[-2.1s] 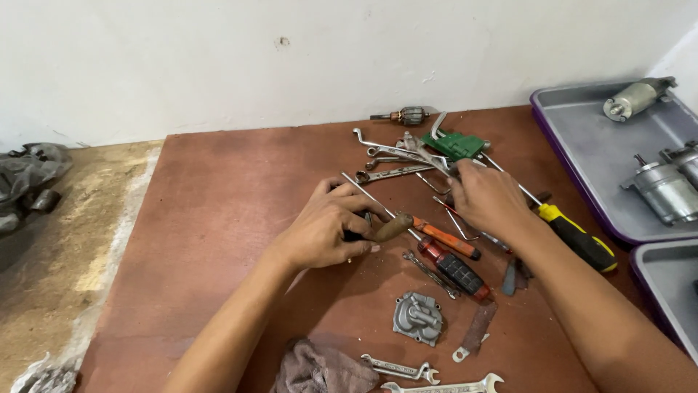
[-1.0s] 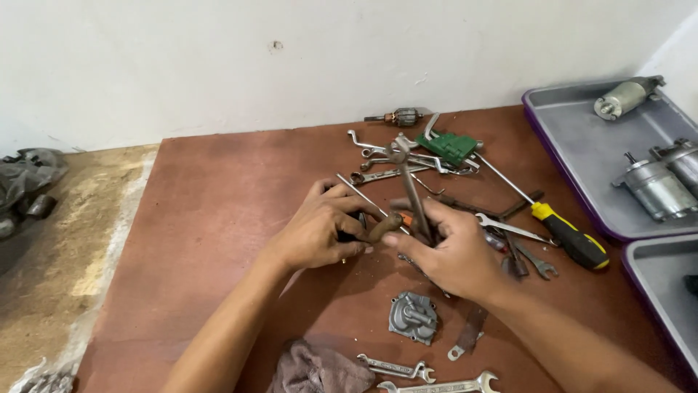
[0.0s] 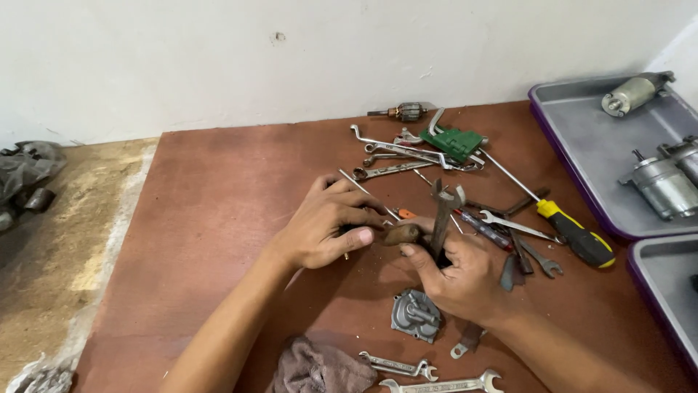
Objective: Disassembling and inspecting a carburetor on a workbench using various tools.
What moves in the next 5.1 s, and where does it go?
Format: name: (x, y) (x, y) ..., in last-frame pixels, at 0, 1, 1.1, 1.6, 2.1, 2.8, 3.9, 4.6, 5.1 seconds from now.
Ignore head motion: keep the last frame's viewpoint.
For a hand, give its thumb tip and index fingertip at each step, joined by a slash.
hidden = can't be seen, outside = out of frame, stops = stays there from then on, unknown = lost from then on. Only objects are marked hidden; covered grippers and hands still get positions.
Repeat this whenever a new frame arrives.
large tarnished open-end wrench: (440, 231) (433, 236) (432, 237) (428, 239) (430, 235) (441, 252) (491, 308) (439, 233) (437, 238)
wooden-handled awl: (398, 234) (396, 238) (397, 238) (398, 241) (397, 237) (399, 249) (407, 267) (401, 247) (392, 239)
left hand: (374, 238)/(382, 231) (387, 263)/(379, 243) (387, 264)/(378, 242) (389, 265)/(388, 240) (383, 259)/(387, 243) (383, 264)/(389, 249) (378, 262)/(378, 258) (380, 257)/(373, 245) (377, 255)/(368, 250)
right hand: (406, 251)/(407, 226) (401, 254)/(399, 232) (401, 255)/(400, 232) (404, 255)/(398, 236) (435, 253)/(423, 213) (452, 282)/(446, 255) (474, 310)/(472, 293) (420, 263)/(423, 247) (447, 262)/(439, 227)

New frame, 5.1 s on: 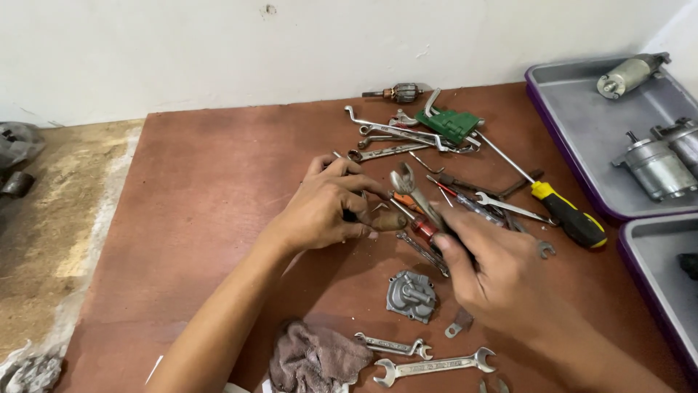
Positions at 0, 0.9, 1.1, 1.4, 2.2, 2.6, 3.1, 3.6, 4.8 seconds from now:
large tarnished open-end wrench: (434, 217) (438, 213) (430, 203) (435, 210) (451, 173) (450, 198) (450, 197) (444, 187) (448, 220)
wooden-handled awl: (387, 221) (382, 212) (379, 209) (379, 212) (377, 204) (378, 204) (374, 203) (375, 207) (376, 212)
left hand: (373, 237)/(363, 232) (368, 237)/(357, 232) (368, 238)/(361, 228) (367, 241)/(358, 229) (373, 232)/(359, 222) (372, 232)/(359, 222) (374, 232)/(358, 224) (363, 240)/(347, 230) (359, 242)/(343, 232)
right hand: (444, 241)/(436, 206) (447, 241)/(439, 220) (439, 232)/(431, 207) (438, 235)/(430, 201) (453, 188)/(456, 173) (457, 208)/(464, 200) (455, 207)/(462, 201) (456, 215)/(449, 182) (449, 243)/(450, 212)

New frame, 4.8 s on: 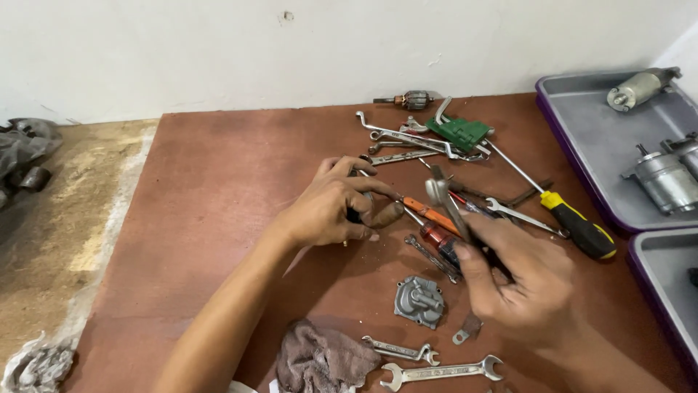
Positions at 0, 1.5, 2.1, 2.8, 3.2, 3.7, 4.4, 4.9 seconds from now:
large tarnished open-end wrench: (460, 224) (349, 125) (344, 112) (343, 108) (340, 112) (346, 113) (345, 122) (359, 117)
wooden-handled awl: (386, 215) (340, 142) (335, 136) (335, 132) (330, 140) (337, 145) (336, 143) (345, 135)
carburetor body with yellow float: (352, 210) (331, 195) (324, 191) (321, 188) (319, 190) (324, 188) (320, 195) (316, 190)
left hand: (368, 244)/(353, 234) (331, 167)/(341, 179) (349, 187)/(337, 180) (343, 178)/(330, 179) (346, 186)/(331, 179) (349, 187)/(336, 188) (328, 173)/(333, 180) (313, 148)/(320, 173)
right hand: (461, 246)/(463, 215) (326, 148)/(336, 152) (325, 133)/(333, 142) (325, 135)/(327, 138) (324, 137)/(329, 143) (330, 137)/(337, 145) (330, 151)/(349, 159) (329, 140)/(348, 148)

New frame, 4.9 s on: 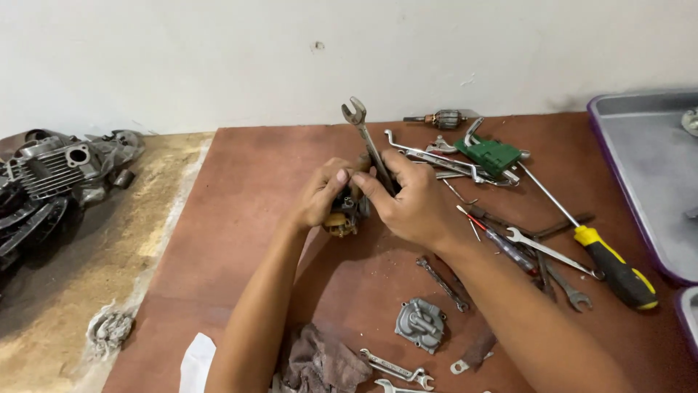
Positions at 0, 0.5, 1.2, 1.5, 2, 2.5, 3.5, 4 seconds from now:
large tarnished open-end wrench: (374, 154) (366, 142) (345, 129) (345, 132) (351, 140) (371, 188) (423, 183) (402, 214)
wooden-handled awl: (361, 169) (354, 160) (335, 144) (335, 144) (341, 152) (363, 201) (406, 205) (388, 224)
carburetor body with yellow float: (346, 210) (343, 202) (339, 201) (339, 203) (340, 206) (349, 218) (355, 226) (358, 224)
left hand: (344, 172)/(352, 194) (341, 162)/(358, 183) (331, 159)/(352, 179) (360, 190)/(350, 182) (361, 191)/(351, 181) (376, 231)/(357, 207) (378, 208)/(369, 206) (379, 202)/(370, 203)
right hand: (346, 174)/(363, 181) (340, 164)/(359, 171) (325, 144)/(337, 150) (324, 146)/(337, 151) (327, 153)/(342, 158) (349, 202)/(363, 203) (400, 199)/(406, 200) (380, 232)/(386, 223)

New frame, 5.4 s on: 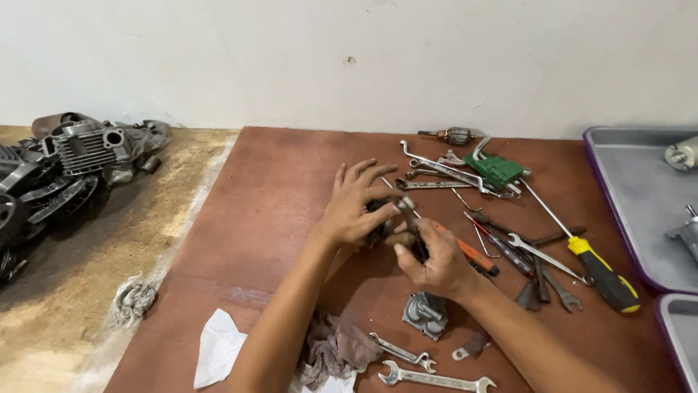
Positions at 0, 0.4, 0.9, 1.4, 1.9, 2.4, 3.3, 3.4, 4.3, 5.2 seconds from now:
large tarnished open-end wrench: (416, 233) (401, 255) (404, 255) (403, 263) (410, 263) (416, 258) (433, 280) (435, 281) (434, 260) (455, 163)
wooden-handled awl: (400, 239) (390, 257) (390, 258) (392, 265) (400, 265) (401, 260) (396, 261) (396, 261) (393, 257) (430, 190)
carburetor body with yellow float: (375, 223) (373, 223) (373, 227) (373, 227) (372, 230) (372, 229) (369, 230) (370, 230) (369, 226) (362, 204)
left hand: (402, 209)/(404, 197) (397, 206)/(390, 205) (409, 232)/(416, 221) (383, 244)/(397, 247) (379, 266)/(398, 250) (384, 268)/(396, 248) (370, 267)/(392, 253) (369, 268)/(391, 254) (370, 268)/(391, 253) (402, 209)/(409, 173)
right hand: (396, 244)/(397, 230) (385, 262)/(390, 245) (388, 265)/(394, 249) (383, 275)/(391, 255) (389, 272)/(396, 256) (398, 271)/(405, 250) (432, 278)/(428, 260) (433, 282)/(429, 266) (433, 276)/(429, 263) (429, 177)/(435, 185)

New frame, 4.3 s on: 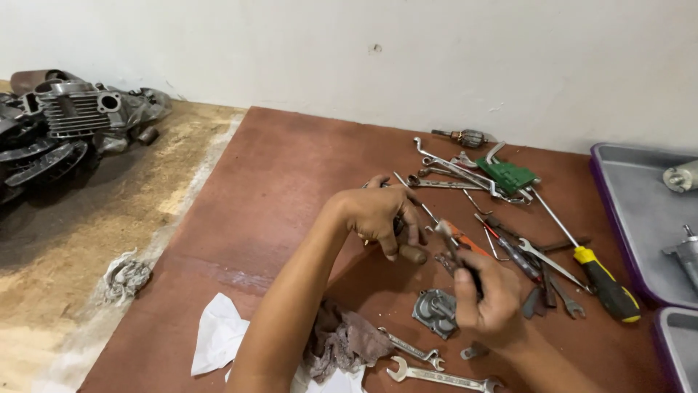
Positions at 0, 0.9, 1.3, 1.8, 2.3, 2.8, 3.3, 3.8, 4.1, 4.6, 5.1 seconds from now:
large tarnished open-end wrench: (459, 258) (485, 165) (471, 134) (448, 118) (472, 106) (471, 111) (433, 99) (423, 96) (406, 99) stops
wooden-handled awl: (412, 253) (457, 189) (445, 167) (427, 150) (444, 144) (446, 145) (419, 133) (414, 126) (404, 122) stops
carburetor body with yellow float: (390, 221) (382, 198) (382, 185) (386, 185) (384, 178) (384, 179) (386, 180) (385, 180) (383, 181) (383, 182) (381, 188)
left hand: (388, 262)/(410, 249) (424, 206)/(430, 172) (429, 161)/(414, 156) (418, 131)/(407, 161) (408, 124)/(401, 158) (412, 126)/(402, 164) (405, 123)/(399, 161) (406, 127)/(398, 163) (399, 131)/(397, 149) (407, 144)/(397, 145) (403, 152)/(393, 158)
right hand: (458, 273)/(453, 261) (458, 176)/(463, 185) (452, 144)/(452, 157) (421, 130)/(430, 142) (444, 120)/(453, 135) (439, 125)/(451, 140) (411, 115)/(421, 128) (402, 111)/(413, 122) (387, 114)/(402, 121) (387, 109)/(395, 117) (388, 111)/(394, 121)

